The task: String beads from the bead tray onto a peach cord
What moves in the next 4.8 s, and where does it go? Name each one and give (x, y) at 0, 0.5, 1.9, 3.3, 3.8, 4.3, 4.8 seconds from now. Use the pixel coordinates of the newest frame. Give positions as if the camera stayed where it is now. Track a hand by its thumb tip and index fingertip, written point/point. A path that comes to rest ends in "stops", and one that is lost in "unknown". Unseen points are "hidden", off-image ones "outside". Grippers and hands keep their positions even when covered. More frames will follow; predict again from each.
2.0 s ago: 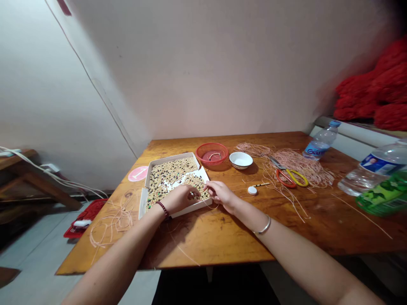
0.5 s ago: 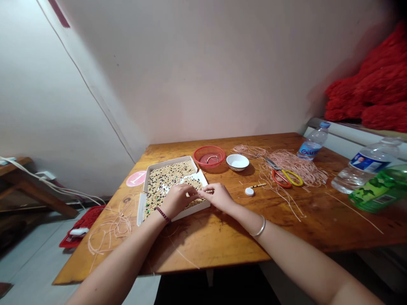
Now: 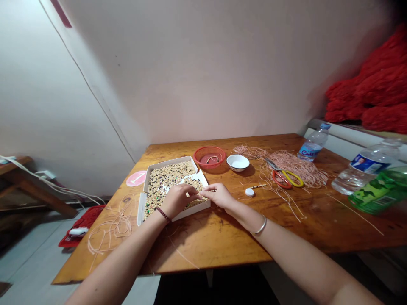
left hand: (201, 196)/(196, 196) (201, 197)/(197, 197) (200, 196)/(199, 197) (202, 197)/(198, 185) (200, 193)/(193, 182) stops

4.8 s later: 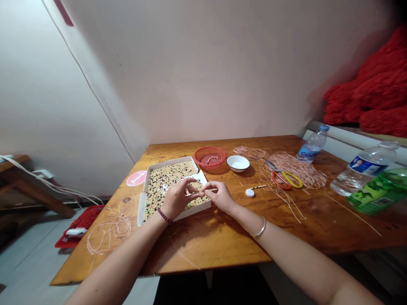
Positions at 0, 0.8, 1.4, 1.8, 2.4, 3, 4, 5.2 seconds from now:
left hand: (202, 194)/(196, 183) (202, 196)/(197, 184) (201, 196)/(197, 192) (202, 195)/(196, 194) (202, 196)/(196, 194) (200, 194)/(195, 194) (201, 192)/(198, 193) (194, 180)/(198, 184)
right hand: (204, 191)/(202, 192) (203, 190)/(201, 192) (202, 192)/(199, 193) (203, 192)/(200, 191) (203, 191)/(200, 192) (203, 190)/(201, 192) (203, 185)/(205, 188) (209, 180)/(205, 185)

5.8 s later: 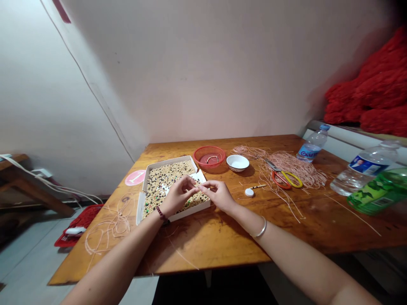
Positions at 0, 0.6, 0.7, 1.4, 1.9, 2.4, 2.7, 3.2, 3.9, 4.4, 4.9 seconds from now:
peach cord strung with beads: (199, 186) (206, 180) (206, 180) (204, 178) (203, 177) (204, 180) (199, 180) stops
left hand: (200, 189)/(195, 186) (195, 187)/(194, 187) (195, 187)/(195, 187) (193, 184)/(193, 186) (193, 187)/(193, 188) (189, 183)/(191, 184) (186, 177)/(186, 180) (186, 174)/(185, 178) (182, 174)/(182, 178) (186, 174)/(184, 178) (186, 174)/(185, 178)
right hand: (200, 187)/(198, 189) (212, 175)/(211, 178) (212, 175)/(211, 179) (218, 171)/(210, 173) (215, 174)/(205, 176) (213, 174)/(212, 179) (205, 182)/(204, 181) (206, 181)/(206, 181) (203, 185)/(205, 187) (205, 183)/(209, 187) (206, 176)/(204, 186)

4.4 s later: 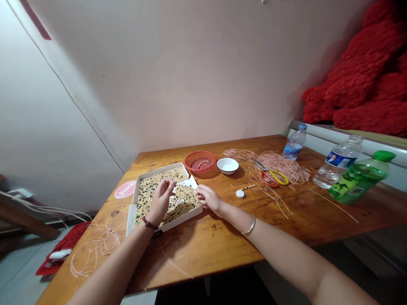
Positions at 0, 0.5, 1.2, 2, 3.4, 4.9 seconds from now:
right hand: (196, 189)/(201, 193) (196, 183)/(195, 192) (192, 189)/(192, 195) (193, 191)/(196, 190) (193, 188)/(191, 195) (193, 186)/(192, 196)

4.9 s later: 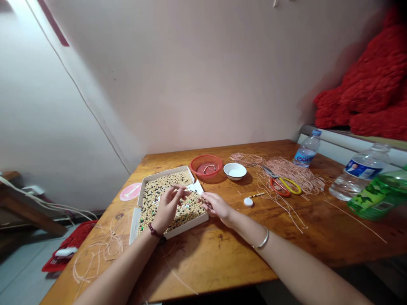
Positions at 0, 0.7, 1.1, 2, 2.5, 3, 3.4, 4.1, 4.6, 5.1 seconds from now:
peach cord strung with beads: (196, 194) (197, 198) (196, 197) (206, 190) (218, 184) (224, 188) (229, 191) stops
left hand: (184, 188)/(186, 190) (193, 197)/(196, 196) (189, 192)/(192, 191) (154, 181)/(155, 181) (139, 182)/(143, 182) unknown
right hand: (199, 191)/(198, 202) (197, 198)/(195, 206) (198, 196)/(199, 206) (209, 185)/(206, 192) (222, 182)/(220, 186) (232, 188)/(228, 189) (207, 190)/(199, 188) (205, 189)/(203, 193) (199, 196)/(199, 198) (206, 192)/(209, 193)

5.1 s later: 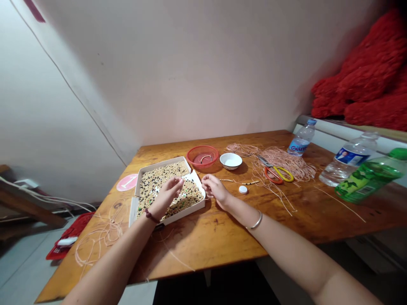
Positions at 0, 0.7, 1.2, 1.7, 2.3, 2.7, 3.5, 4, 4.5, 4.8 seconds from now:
left hand: (186, 182)/(185, 186) (190, 187)/(190, 188) (192, 202)/(191, 193) (190, 197)/(191, 198) (190, 192)/(189, 192) (190, 193)/(185, 194) (192, 195)/(184, 199) (192, 197)/(187, 198) (191, 193)/(190, 194) (190, 192)/(191, 191)
right hand: (202, 181)/(204, 182) (192, 188)/(194, 192) (230, 161)/(226, 166) (198, 183)/(198, 187) (196, 182)/(202, 190) (195, 189)/(200, 196) (194, 195)/(198, 200) (194, 196)/(200, 202) (195, 192)/(202, 199) (195, 191)/(203, 198)

